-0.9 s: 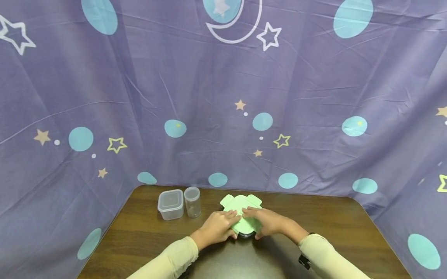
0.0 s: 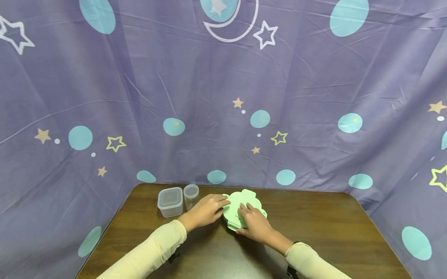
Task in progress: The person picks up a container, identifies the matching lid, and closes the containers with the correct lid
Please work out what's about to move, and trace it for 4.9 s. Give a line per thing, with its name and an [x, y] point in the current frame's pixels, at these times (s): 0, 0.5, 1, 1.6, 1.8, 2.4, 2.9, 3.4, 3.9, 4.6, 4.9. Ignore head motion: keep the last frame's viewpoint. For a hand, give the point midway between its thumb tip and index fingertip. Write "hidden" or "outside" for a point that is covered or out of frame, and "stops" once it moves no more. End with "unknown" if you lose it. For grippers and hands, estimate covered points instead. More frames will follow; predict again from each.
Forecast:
left hand: [223, 207] [222, 209] [224, 215] [229, 222] stops
right hand: [233, 221] [237, 221] [242, 220] [247, 217] stops

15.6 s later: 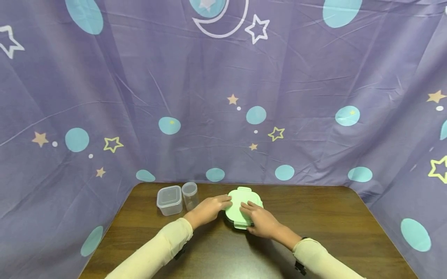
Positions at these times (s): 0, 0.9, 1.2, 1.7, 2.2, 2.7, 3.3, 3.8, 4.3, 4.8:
left hand: [221, 205] [231, 220] stops
right hand: [240, 218] [248, 213] [248, 212] [248, 212] [245, 217] stops

